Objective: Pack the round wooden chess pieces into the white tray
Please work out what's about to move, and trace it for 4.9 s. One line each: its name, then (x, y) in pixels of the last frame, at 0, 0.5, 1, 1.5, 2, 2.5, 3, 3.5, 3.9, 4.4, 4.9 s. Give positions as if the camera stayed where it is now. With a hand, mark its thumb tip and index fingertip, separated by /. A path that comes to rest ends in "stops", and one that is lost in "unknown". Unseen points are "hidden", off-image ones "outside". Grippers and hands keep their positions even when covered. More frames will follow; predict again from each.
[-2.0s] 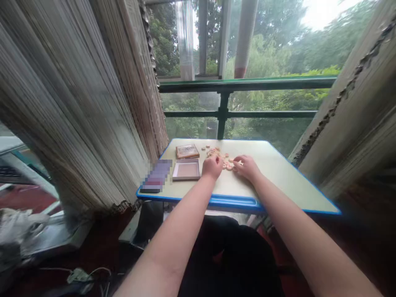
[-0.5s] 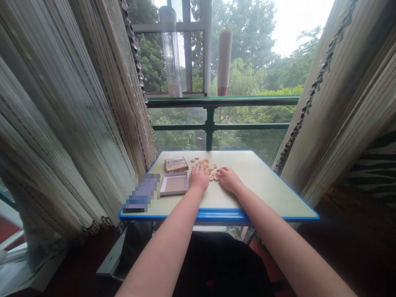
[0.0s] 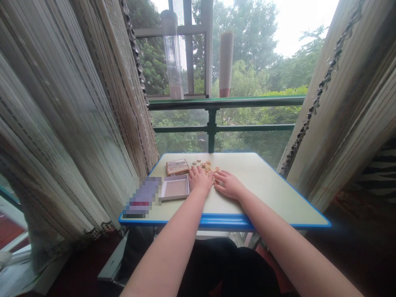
white square tray: (175, 188) (175, 188) (175, 188) (174, 189) (190, 198) (207, 192) (211, 190) stops
left hand: (211, 171)/(199, 166) (213, 172)/(211, 167) (202, 167)/(200, 164) (179, 191)/(174, 186) (197, 197)/(187, 187) (214, 194)/(203, 182) (199, 163)/(199, 173) (202, 164)/(198, 174) (201, 164)/(195, 174) (203, 166)/(196, 175) (203, 167)/(197, 175)
right hand: (215, 185)/(211, 176) (216, 180)/(214, 174) (218, 177)/(218, 168) (216, 179)/(216, 172) (215, 182)/(211, 176) (218, 179)/(215, 178) (219, 168)/(217, 170) (220, 169)/(220, 172) (227, 167)/(224, 168) (228, 168)/(227, 170) (227, 169)/(225, 167)

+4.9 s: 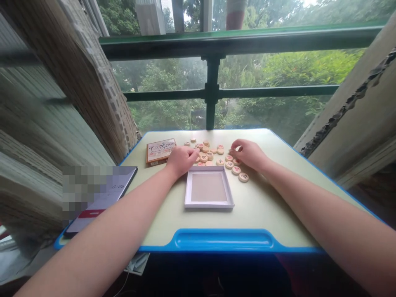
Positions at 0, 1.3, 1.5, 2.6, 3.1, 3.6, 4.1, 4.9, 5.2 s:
left hand: (198, 149)/(188, 162) (202, 151)/(199, 160) (201, 149)/(198, 161) (191, 158)/(199, 159) stops
right hand: (232, 151)/(229, 149) (222, 152)/(218, 153) (220, 153)/(215, 155) (219, 160)/(210, 166) (216, 156)/(216, 164) (215, 155)/(217, 158) (217, 155)/(216, 156) (207, 162)/(202, 160) (209, 161)/(208, 165)

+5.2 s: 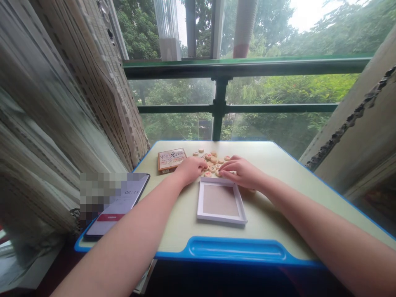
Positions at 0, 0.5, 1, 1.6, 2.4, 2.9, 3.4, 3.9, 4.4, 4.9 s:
round wooden chess piece: hidden hidden (215, 152) (224, 162) hidden hidden hidden hidden hidden hidden
left hand: (203, 167)/(208, 169) (206, 167)/(207, 167) (204, 166)/(210, 163) (203, 169)/(212, 164) (201, 164)/(202, 165) (196, 162)/(198, 164) (198, 164)/(199, 166) (201, 166)/(200, 167) (200, 162)/(198, 165) (194, 164)/(199, 163)
right hand: (220, 172)/(218, 175) (221, 170)/(219, 174) (217, 158)/(215, 155) (219, 166)/(217, 164) (215, 165)/(214, 168) (216, 166)/(217, 166) (220, 165)/(217, 168) (221, 160)/(215, 159) (220, 162)/(220, 162) (223, 162)/(220, 162)

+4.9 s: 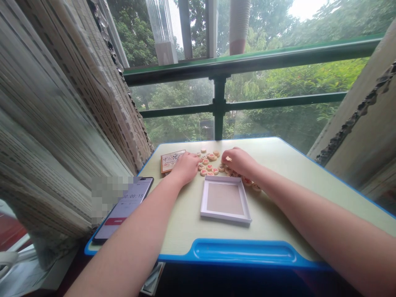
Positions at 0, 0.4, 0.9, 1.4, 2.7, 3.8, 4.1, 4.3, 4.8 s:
left hand: (196, 165)/(202, 164) (195, 165)/(202, 165) (210, 163)/(213, 156) (221, 170)/(219, 166) (217, 162)/(217, 158) (216, 161)/(215, 167) (217, 163)/(212, 174) (218, 163)/(211, 174) (211, 155)/(212, 163)
right hand: (225, 161)/(222, 162) (228, 161)/(219, 164) (228, 160)/(225, 161) (226, 159)/(225, 157) (218, 156)/(216, 156) (230, 156)/(225, 157) (224, 159)/(222, 161) (225, 156)/(225, 159) (226, 158)/(227, 156)

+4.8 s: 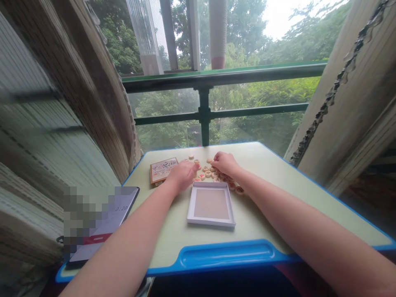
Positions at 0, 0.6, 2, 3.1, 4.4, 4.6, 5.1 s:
left hand: (197, 162)/(198, 168) (182, 155)/(186, 157) (194, 162)/(192, 171) (196, 175)/(198, 176) (191, 172)/(187, 174) (193, 172)/(186, 176) (193, 174)/(186, 176)

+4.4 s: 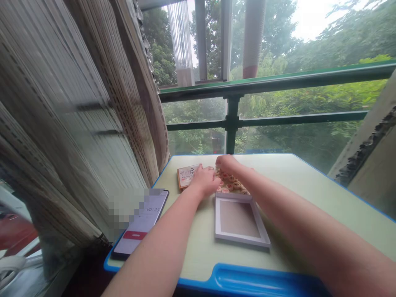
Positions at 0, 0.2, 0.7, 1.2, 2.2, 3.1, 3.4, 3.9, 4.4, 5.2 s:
white square tray: (239, 219) (239, 219) (239, 219) (237, 219) (246, 228) (251, 227) stops
left hand: (219, 182)/(214, 183) (221, 183)/(213, 185) (221, 184)/(213, 186) (220, 183)/(222, 183) (220, 180)/(221, 179) (222, 175)/(220, 171) (228, 180)/(220, 175) (225, 180)/(219, 176) (232, 180)/(225, 177) (225, 172)/(223, 178)

